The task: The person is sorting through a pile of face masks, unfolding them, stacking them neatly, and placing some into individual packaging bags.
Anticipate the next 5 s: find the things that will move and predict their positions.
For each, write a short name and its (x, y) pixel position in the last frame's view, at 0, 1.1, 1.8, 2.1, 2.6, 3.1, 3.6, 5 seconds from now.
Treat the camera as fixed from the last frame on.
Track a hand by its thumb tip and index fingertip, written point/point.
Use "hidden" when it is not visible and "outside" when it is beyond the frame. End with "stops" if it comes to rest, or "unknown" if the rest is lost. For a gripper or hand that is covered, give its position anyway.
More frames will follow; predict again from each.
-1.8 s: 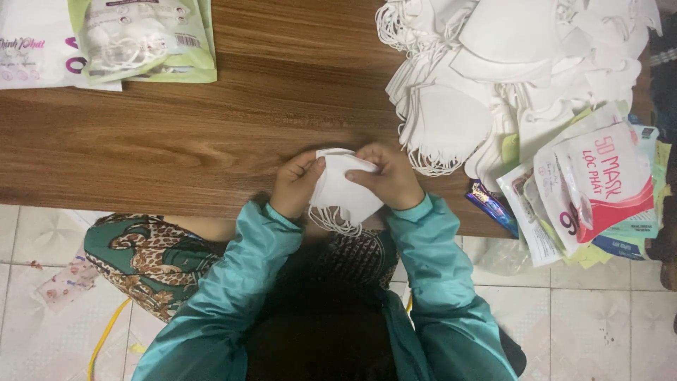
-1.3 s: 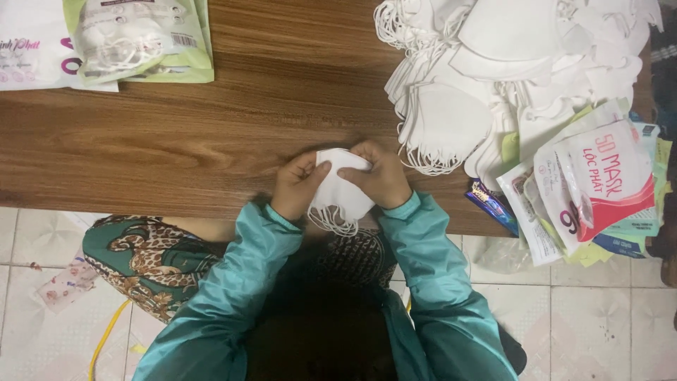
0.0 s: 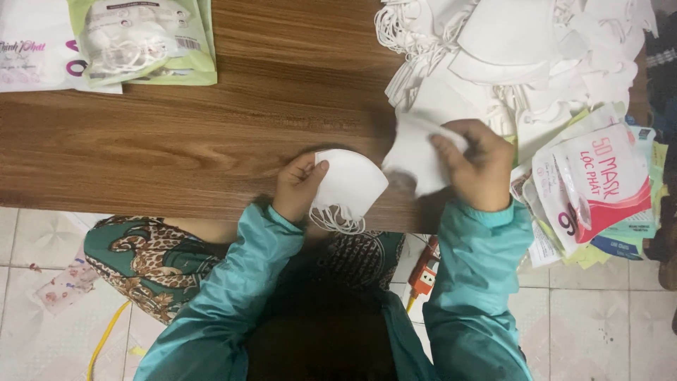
white folded face mask: (425, 143) (346, 186) hidden hidden hidden hidden hidden hidden
white folded face mask: hidden (442, 120) (433, 121) (428, 124) (373, 190) (347, 190) (343, 189) hidden
white folded face mask: hidden hidden hidden hidden (443, 121) (443, 121) (443, 121) (429, 134)
right hand: (433, 140)/(441, 133) (350, 167)/(356, 162) (429, 108)/(452, 79) (437, 101)/(440, 97) (373, 163)/(378, 149) (348, 163)/(350, 159) (344, 161)/(346, 155) (438, 133)/(459, 119)

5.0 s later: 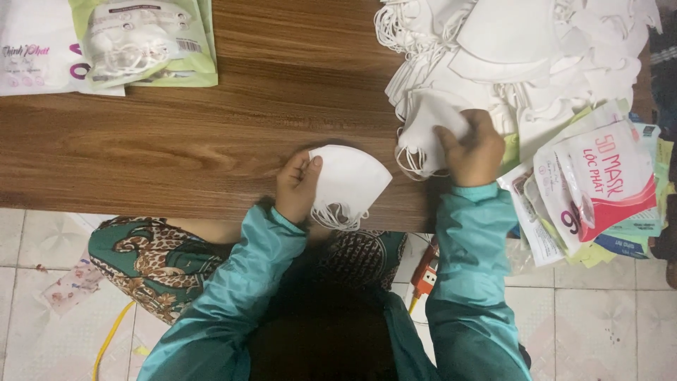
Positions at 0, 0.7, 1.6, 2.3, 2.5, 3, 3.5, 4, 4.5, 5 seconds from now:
white folded face mask: (432, 131) (354, 188) (350, 185) hidden hidden hidden hidden hidden hidden hidden
white folded face mask: hidden (443, 120) (443, 120) (432, 121) (430, 127) (421, 160) (350, 189) (348, 187) hidden hidden
white folded face mask: hidden hidden hidden hidden hidden hidden (443, 126) (443, 126) (430, 128) (428, 132)
left hand: (314, 159)/(320, 153) (319, 162)/(325, 153) (324, 163)/(327, 157) (323, 165)/(326, 156) (324, 164)/(325, 155) (323, 164)/(325, 157) (324, 166)/(330, 157) stops
right hand: (441, 130)/(462, 116) (360, 171)/(363, 168) (376, 147)/(381, 141) (432, 122)/(452, 96) (439, 118)/(450, 107) (440, 137)/(450, 130) (355, 165)/(359, 160) (352, 163)/(357, 159) (426, 129)/(446, 98) (431, 131)/(451, 109)

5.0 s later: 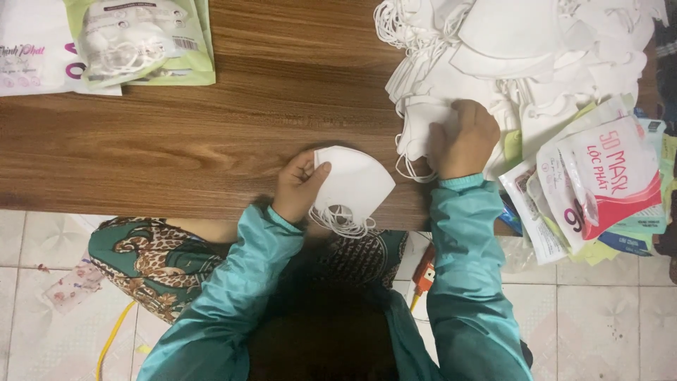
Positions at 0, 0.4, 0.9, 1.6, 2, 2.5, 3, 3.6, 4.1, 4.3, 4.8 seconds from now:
white folded face mask: (428, 128) (430, 131) (366, 190) (353, 188) hidden hidden hidden hidden hidden hidden hidden
white folded face mask: hidden hidden (439, 124) (429, 126) (424, 132) (427, 134) (360, 189) (347, 190) hidden hidden hidden
left hand: (327, 166)/(326, 151) (327, 164)/(305, 130) (329, 162)/(331, 155) (323, 160)/(325, 153) (323, 161)/(325, 153) (324, 159)/(325, 152) (319, 158)/(326, 152) (319, 153)/(331, 161) (321, 156)/(329, 157) stops
right hand: (432, 126)/(452, 104) (457, 120)/(461, 119) (375, 170)/(380, 160) (430, 126)/(447, 101) (432, 128)/(444, 112) (445, 122)/(457, 119) (368, 176)/(368, 164) (349, 176)/(352, 167) (403, 141)/(407, 126) (429, 135)/(451, 107) (462, 125)/(467, 122)

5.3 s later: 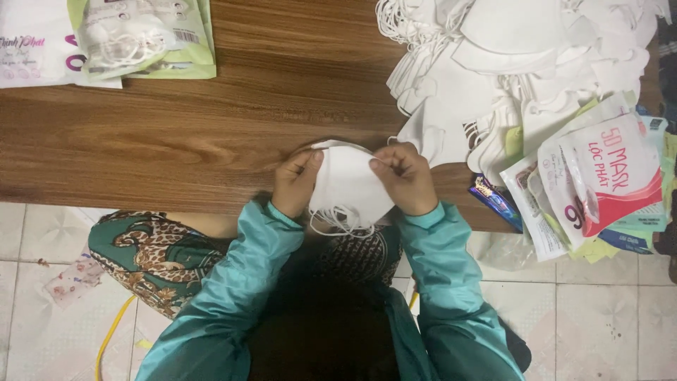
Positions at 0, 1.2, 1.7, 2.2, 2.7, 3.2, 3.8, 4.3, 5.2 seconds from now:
stack of white face masks: (347, 183) (348, 184) (347, 183) (347, 184) (344, 184) (343, 185) (355, 178) (386, 155) (385, 160)
white folded face mask: (434, 132) (430, 134) (409, 143) (426, 163) (347, 191) (344, 188) hidden hidden hidden
bundle of white face masks: (509, 30) (509, 30) (509, 30) (509, 30) (509, 30) (509, 30) (509, 30) (509, 30) (510, 76)
right hand: (372, 164)/(374, 159) (432, 139)/(460, 109) (440, 148)/(423, 141) (461, 151)/(460, 145) (364, 162)/(365, 148) (359, 161)/(358, 153) (437, 140)/(441, 136) (488, 97)/(506, 95) (503, 98)/(512, 88)

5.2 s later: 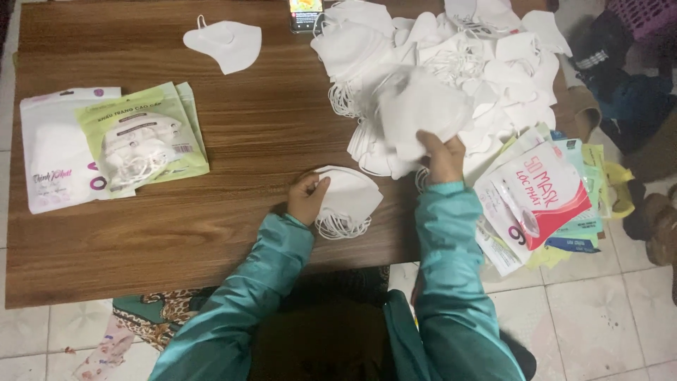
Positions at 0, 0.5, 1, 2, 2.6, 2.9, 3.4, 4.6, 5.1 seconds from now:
stack of white face masks: (346, 198) (330, 190) (335, 175) (291, 210) (305, 225) (281, 214) (271, 212) (299, 214) (302, 216)
bundle of white face masks: (423, 114) (386, 169) (390, 165) (380, 157) (380, 157) (380, 157) (380, 157) hidden hidden
small stack of white face masks: hidden hidden hidden (324, 165) (324, 165) (325, 172) (324, 174) (385, 168) (380, 168)
white folded face mask: hidden hidden hidden (334, 219) (310, 228) (283, 212) hidden hidden hidden
left hand: (324, 178)/(325, 177) (310, 172)/(310, 171) (319, 157)/(317, 153) (273, 196)/(276, 193) (284, 210)/(288, 206) (253, 204)/(254, 197) (238, 203)/(240, 199) (268, 202)/(270, 198) (273, 203)/(277, 201)
right hand: (419, 132)/(428, 123) (399, 165)/(404, 144) (385, 165)/(406, 147) (344, 199)/(346, 189) (316, 208)/(317, 201) (341, 176)/(343, 164) (324, 171)/(330, 145) (386, 174)/(403, 149) (389, 174)/(406, 153)

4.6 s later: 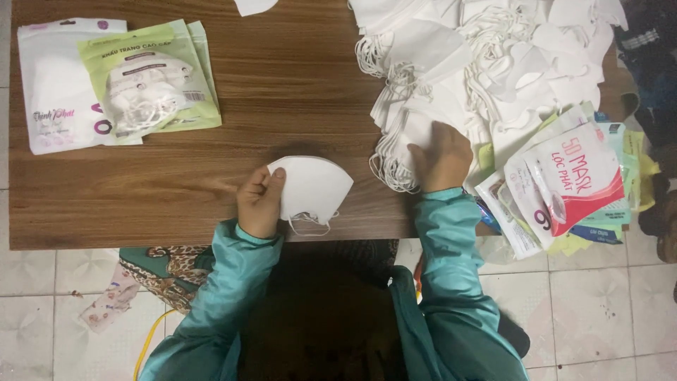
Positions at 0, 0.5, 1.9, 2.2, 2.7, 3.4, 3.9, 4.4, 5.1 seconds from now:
stack of white face masks: (311, 188) (314, 190) (314, 191) (307, 187) (320, 199) (330, 198) (328, 195) (326, 196) (328, 201)
white folded face mask: hidden (427, 137) (419, 148) (396, 172) (333, 204) (333, 198) hidden hidden hidden
white folded face mask: hidden hidden hidden hidden (420, 145) (420, 145) (422, 143) (421, 143) (331, 199)
left hand: (278, 172)/(281, 167) (283, 174)/(287, 172) (282, 177)/(285, 173) (275, 174)/(277, 167) (298, 180)/(304, 176) (310, 183)/(312, 176) (307, 180)/(308, 173) (304, 182)/(304, 172) (308, 180)/(310, 173)
right hand: (410, 149)/(434, 123) (413, 149)/(435, 128) (416, 154)/(426, 147) (391, 178)/(408, 156) (340, 186)/(335, 190) (353, 178)/(356, 171) (415, 156)/(446, 130) (421, 153)/(437, 145) (345, 185)/(348, 183)

